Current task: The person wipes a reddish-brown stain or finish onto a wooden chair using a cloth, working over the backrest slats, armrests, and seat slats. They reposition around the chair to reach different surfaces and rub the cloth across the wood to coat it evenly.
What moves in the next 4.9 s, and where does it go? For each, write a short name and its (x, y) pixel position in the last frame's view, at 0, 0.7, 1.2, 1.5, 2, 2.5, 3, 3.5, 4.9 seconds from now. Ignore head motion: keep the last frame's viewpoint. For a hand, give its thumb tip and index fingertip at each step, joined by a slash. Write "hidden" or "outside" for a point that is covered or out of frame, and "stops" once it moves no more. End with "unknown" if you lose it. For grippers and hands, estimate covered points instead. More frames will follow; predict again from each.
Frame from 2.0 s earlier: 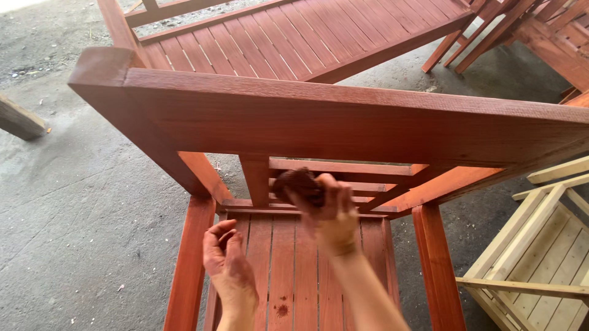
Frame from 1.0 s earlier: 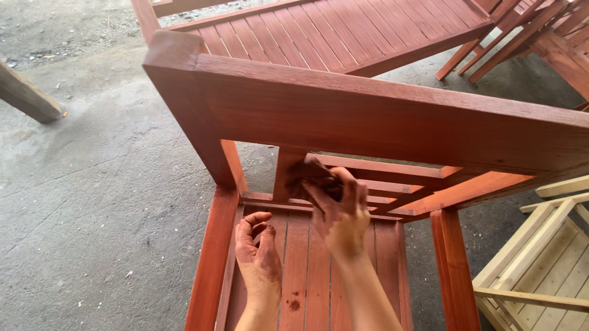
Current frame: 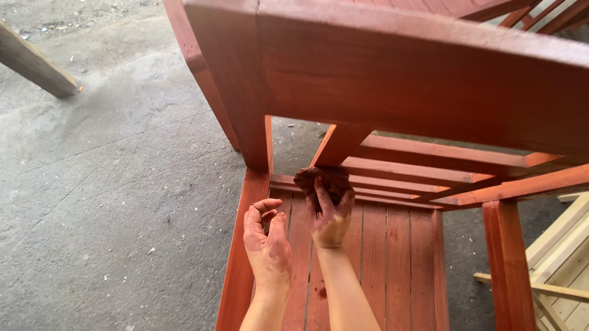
brown stained cloth: (320, 182) (302, 217) (310, 196) (324, 222) (345, 251) (317, 235) (336, 236) (416, 264) (454, 254)
left hand: (280, 215)/(280, 206) (287, 225)/(286, 214) (297, 221)/(297, 212) (304, 223)/(299, 213) (334, 231)/(329, 233) (316, 223)/(303, 217) (334, 238)/(321, 233) (386, 257)/(389, 259) (460, 235)/(448, 231)
right hand: (310, 192)/(317, 175) (300, 231)/(303, 207) (305, 208)/(308, 190) (316, 221)/(325, 207) (362, 245)/(345, 241) (399, 242)/(385, 242) (364, 240)/(347, 245) (451, 262)/(442, 257) (439, 278)/(427, 261)

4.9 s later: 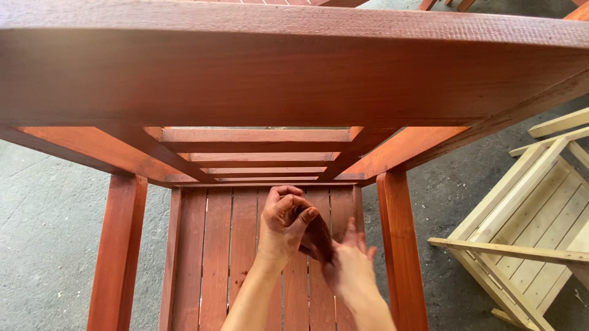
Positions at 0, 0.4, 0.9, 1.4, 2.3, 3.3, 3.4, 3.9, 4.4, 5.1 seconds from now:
brown stained cloth: (313, 232) (348, 244) (363, 201) (349, 202) (327, 199) (329, 224) (334, 219) (331, 218) (316, 222) (329, 224)
left hand: (317, 212)/(311, 209) (303, 224)/(305, 207) (340, 234)/(329, 218) (346, 225)/(329, 214) (321, 214)/(307, 204) (329, 236)/(316, 226) (333, 236)/(322, 224) (335, 227)/(325, 213) (321, 234)/(308, 225) (333, 239)/(322, 224)
right hand: (323, 254)/(316, 238) (381, 256)/(353, 219) (365, 182)/(366, 170) (355, 183)/(352, 172) (337, 186)/(336, 181) (334, 205)/(345, 207) (339, 202)/(349, 207) (341, 198)/(349, 203) (329, 199)/(337, 192) (338, 203)/(348, 199)

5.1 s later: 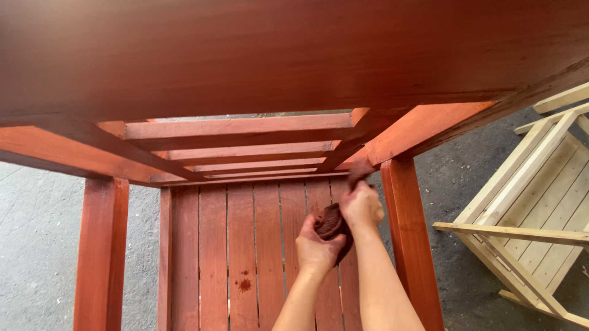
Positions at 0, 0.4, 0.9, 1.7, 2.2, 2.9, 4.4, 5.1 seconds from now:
brown stained cloth: (336, 218) (333, 216) (297, 219) (222, 232) (296, 220) (223, 232) (292, 223) (271, 227)
left hand: (342, 234)/(330, 219) (334, 236)/(316, 217) (297, 234)/(285, 224) (224, 250)/(212, 242) (290, 237)/(279, 222) (223, 244)/(213, 238) (279, 240)/(267, 220) (258, 244)/(247, 230)
right hand: (345, 195)/(355, 189) (338, 192)/(348, 196) (302, 201)/(312, 196) (233, 208)/(244, 200) (309, 201)/(320, 197) (236, 215)/(233, 190) (308, 190)/(329, 191) (287, 199)/(304, 202)

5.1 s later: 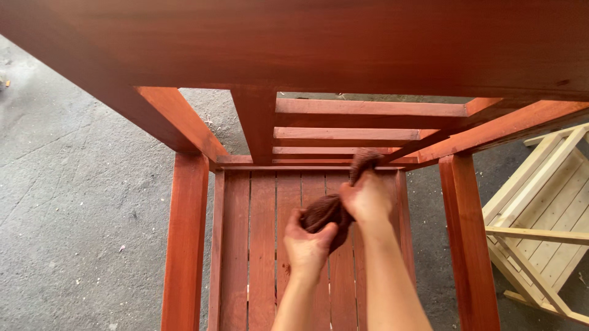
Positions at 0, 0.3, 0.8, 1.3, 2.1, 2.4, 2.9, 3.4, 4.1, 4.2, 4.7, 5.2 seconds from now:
brown stained cloth: (334, 211) (260, 219) (350, 209) (278, 214) (258, 197) (285, 198) (352, 197) (369, 199) (248, 202) (269, 205) (372, 197) (385, 197)
left hand: (332, 225)/(317, 212) (265, 231)/(249, 227) (353, 226)/(339, 211) (284, 221)/(270, 218) (264, 201)/(247, 202) (297, 201)/(282, 199) (360, 205)/(345, 196) (363, 215)/(347, 205) (250, 217)/(230, 212) (273, 216)/(254, 210) (382, 212)/(365, 199) (392, 210)/(373, 198)
right hand: (345, 188)/(358, 191) (277, 189)/(281, 169) (363, 187)/(375, 187) (291, 188)/(286, 161) (273, 164)/(277, 146) (295, 166)/(292, 145) (371, 169)/(377, 151) (402, 174)/(406, 149) (268, 160)/(276, 130) (284, 162)/(287, 139) (395, 165)/(403, 133) (404, 163)/(417, 132)

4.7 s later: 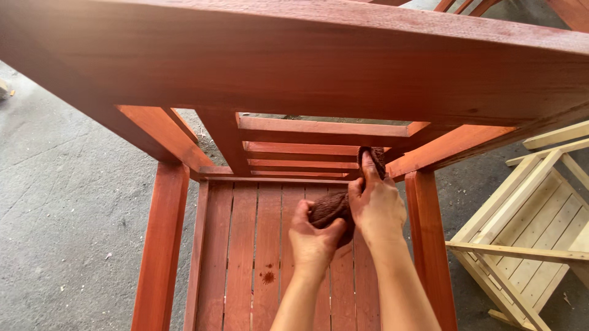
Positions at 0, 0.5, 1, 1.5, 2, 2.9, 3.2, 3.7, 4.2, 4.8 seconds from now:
brown stained cloth: (338, 208) (348, 208) (322, 204) (222, 210) (235, 214) (273, 198) (364, 194) (220, 191) (360, 209) (347, 192)
left hand: (345, 221)/(330, 209) (353, 220)/(337, 208) (313, 215)/(299, 206) (219, 222)/(205, 222) (238, 224)/(225, 221) (284, 210)/(269, 201) (358, 210)/(341, 191) (227, 203)/(213, 199) (369, 222)/(352, 204) (356, 198)/(338, 189)
right hand: (359, 179)/(368, 150) (366, 177)/(377, 150) (348, 166)/(368, 146) (237, 166)/(249, 139) (249, 174)/(262, 149) (284, 159)/(294, 139) (385, 163)/(396, 158) (231, 162)/(253, 146) (384, 167)/(397, 155) (383, 153)/(396, 140)

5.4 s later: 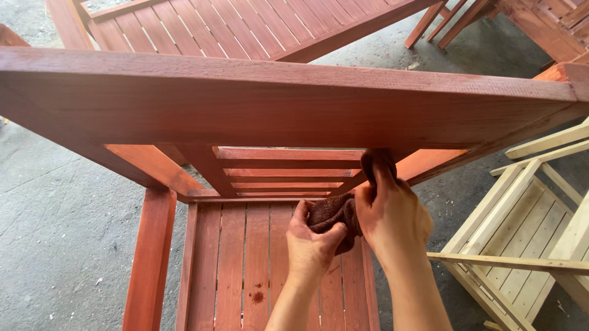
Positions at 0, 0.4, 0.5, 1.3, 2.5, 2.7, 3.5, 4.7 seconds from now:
brown stained cloth: (341, 211) (322, 214) (308, 215) (204, 210) (234, 236) (222, 241) (311, 242) (307, 253)
left hand: (340, 224)/(326, 207) (319, 226)/(304, 216) (306, 227)/(291, 218) (194, 230)/(181, 224) (228, 255)/(213, 255) (218, 254)/(204, 251) (312, 249)/(303, 240) (296, 260)/(286, 253)
right hand: (365, 184)/(373, 158) (348, 184)/(363, 160) (330, 174)/(351, 149) (212, 183)/(214, 165) (241, 211)/(242, 199) (232, 214)/(239, 196) (324, 213)/(341, 206) (322, 234)/(327, 230)

